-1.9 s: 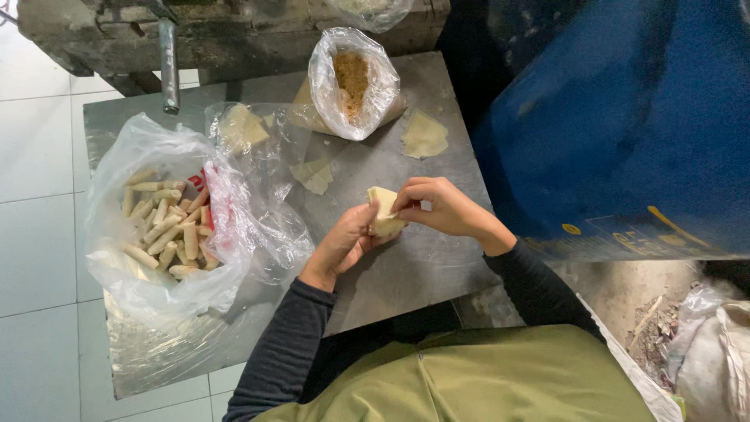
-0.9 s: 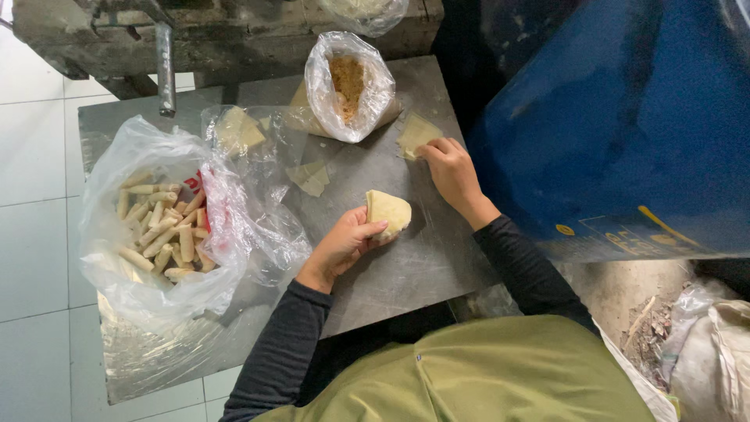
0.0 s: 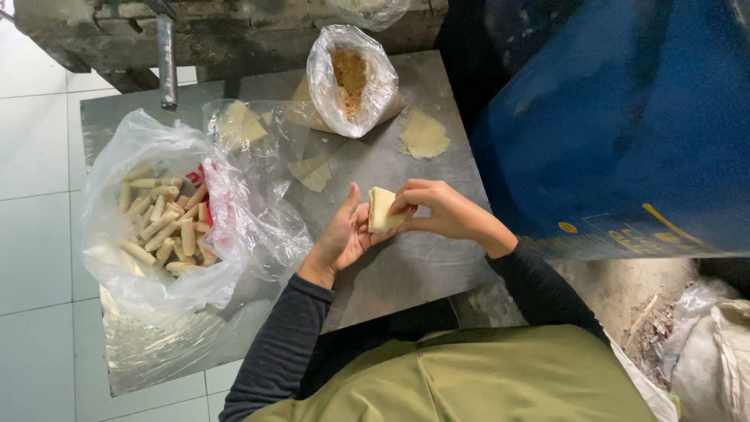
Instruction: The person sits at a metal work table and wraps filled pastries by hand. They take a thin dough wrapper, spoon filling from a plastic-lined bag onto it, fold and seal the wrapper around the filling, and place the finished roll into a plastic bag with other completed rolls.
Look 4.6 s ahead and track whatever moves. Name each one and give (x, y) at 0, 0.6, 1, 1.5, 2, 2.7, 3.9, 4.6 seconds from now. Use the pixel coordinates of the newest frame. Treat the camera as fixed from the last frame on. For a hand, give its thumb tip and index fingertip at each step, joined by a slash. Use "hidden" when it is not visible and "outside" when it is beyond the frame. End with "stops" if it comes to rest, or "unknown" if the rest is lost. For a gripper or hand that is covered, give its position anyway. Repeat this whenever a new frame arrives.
thin dough wrapper: hidden (414, 174) (421, 135) (422, 141) (427, 145) (427, 145) hidden hidden
thin dough wrapper: hidden hidden hidden hidden hidden (445, 115) (429, 150) (429, 150)
left hand: (352, 183)/(397, 203) (390, 219)/(402, 210) (388, 217)/(402, 209) (390, 215)/(402, 210) (388, 211)/(408, 209) (390, 225)/(405, 211) (395, 234)/(408, 219) (399, 232)/(407, 223)
right hand: (401, 227)/(393, 214) (428, 157)/(423, 157) (436, 159)/(423, 148) (432, 166)/(420, 157) (399, 230)/(395, 218) (449, 132)/(442, 128) (407, 226)/(401, 221) (405, 226)/(404, 221)

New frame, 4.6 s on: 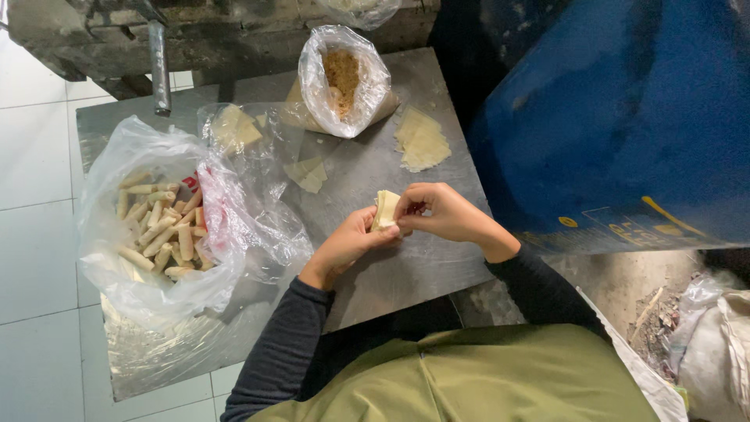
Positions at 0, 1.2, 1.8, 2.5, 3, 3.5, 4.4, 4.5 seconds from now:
left hand: (396, 230)/(404, 221) (376, 202)/(391, 203) (377, 201)/(391, 201) (376, 202)/(391, 200) (377, 203)/(392, 200) (355, 187)/(393, 195) (395, 234)/(408, 217) (396, 233)/(408, 219)
right hand: (402, 223)/(401, 219) (433, 155)/(425, 148) (427, 168)/(417, 160) (443, 154)/(450, 151) (445, 144)/(449, 141) (413, 185)/(416, 160) (400, 210)/(398, 201) (401, 210)/(399, 201)

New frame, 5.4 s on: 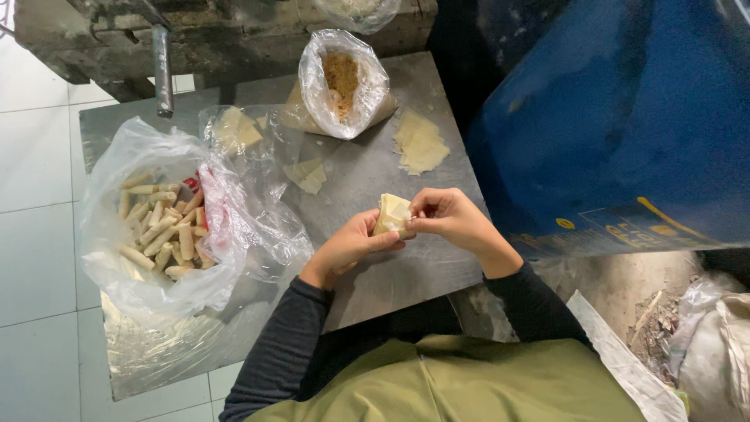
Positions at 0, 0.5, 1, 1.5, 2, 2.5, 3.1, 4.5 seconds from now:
thin dough wrapper: (401, 215) (454, 123) (420, 154) (421, 157) (421, 157) hidden hidden hidden
thin dough wrapper: hidden hidden hidden hidden (439, 162) (420, 161) (426, 157) hidden
left hand: (397, 234)/(408, 219) (388, 217)/(402, 209) (386, 215)/(400, 207) (383, 213)/(399, 211) (381, 211)/(401, 210) (379, 206)/(398, 207) (366, 196)/(397, 204) (386, 215)/(400, 212)
right hand: (409, 221)/(410, 218) (453, 139)/(450, 133) (434, 172)/(423, 164) (396, 232)/(396, 205) (450, 148)/(444, 146) (432, 174)/(422, 165) (407, 206)/(407, 184) (440, 156)/(436, 155)

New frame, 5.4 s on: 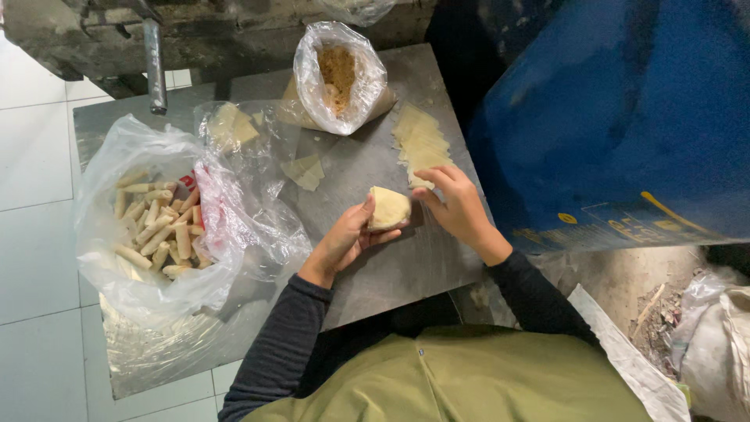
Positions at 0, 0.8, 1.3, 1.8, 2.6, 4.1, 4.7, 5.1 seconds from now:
thin dough wrapper: hidden hidden (387, 193) (412, 189) (427, 168) stops
left hand: (369, 194)/(399, 204) (391, 221)/(404, 212) (389, 213)/(387, 210) (393, 211)/(402, 205) (388, 209)/(401, 204) (395, 218)/(409, 212) (392, 212)/(409, 214) (394, 211)/(407, 215)
right hand: (414, 195)/(417, 179) (400, 210)/(397, 209) (398, 205)/(396, 202) (423, 191)/(418, 183) (441, 175)/(436, 170) (406, 204)/(406, 208) (420, 194)/(410, 197) (404, 219)/(403, 209)

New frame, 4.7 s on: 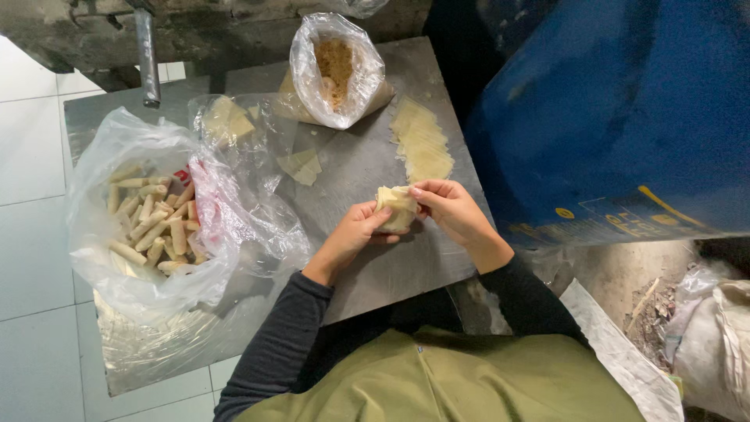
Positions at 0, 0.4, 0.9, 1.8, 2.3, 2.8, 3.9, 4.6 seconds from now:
stack of dough wrappers: (395, 211) (390, 209) (391, 206) (363, 186) stops
thin dough wrapper: (401, 197) (395, 203) (429, 172) (424, 179) (425, 179) (428, 168) (431, 196) (425, 166)
left hand: (389, 208)/(406, 210) (391, 207)/(404, 211) (385, 203)/(399, 208) (362, 186)/(373, 182) stops
right hand: (417, 190)/(407, 192) (402, 215)/(400, 205) (456, 147)/(454, 143) (434, 180)/(440, 171) (432, 182)/(445, 168) (412, 193)/(411, 190) (447, 193)/(435, 186) (433, 178)/(427, 174)

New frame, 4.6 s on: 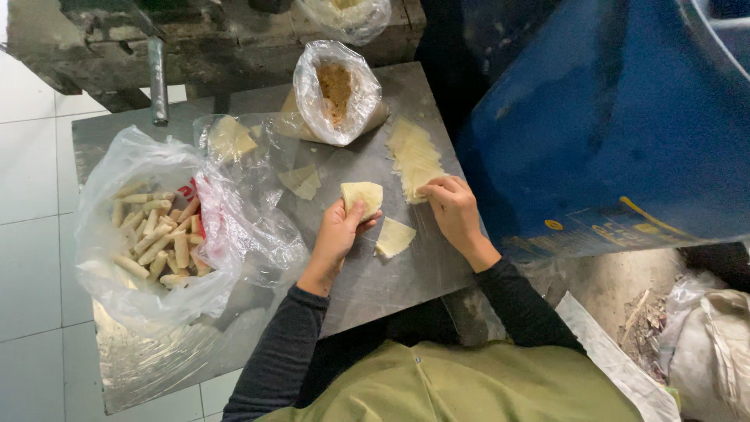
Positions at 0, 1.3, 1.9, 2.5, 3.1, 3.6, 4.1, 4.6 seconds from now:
stack of dough wrappers: (362, 200) (360, 199) (360, 200) (360, 200) (382, 219) stops
thin dough wrapper: (394, 238) (385, 236) (446, 188) (423, 188) stops
left hand: (360, 200)/(372, 197) (360, 199)/(370, 195) (358, 200)/(369, 195) (358, 200)/(369, 196) (354, 198)/(395, 211) (376, 214)/(396, 220) (388, 241)/(400, 226) (389, 229)/(399, 226)
right hand: (429, 194)/(423, 190) (393, 244)/(388, 238) (461, 178)/(454, 175) (429, 210)/(421, 199) (396, 238)/(393, 223) (392, 233)/(389, 226) (400, 234)/(395, 231) (397, 221)/(394, 219)

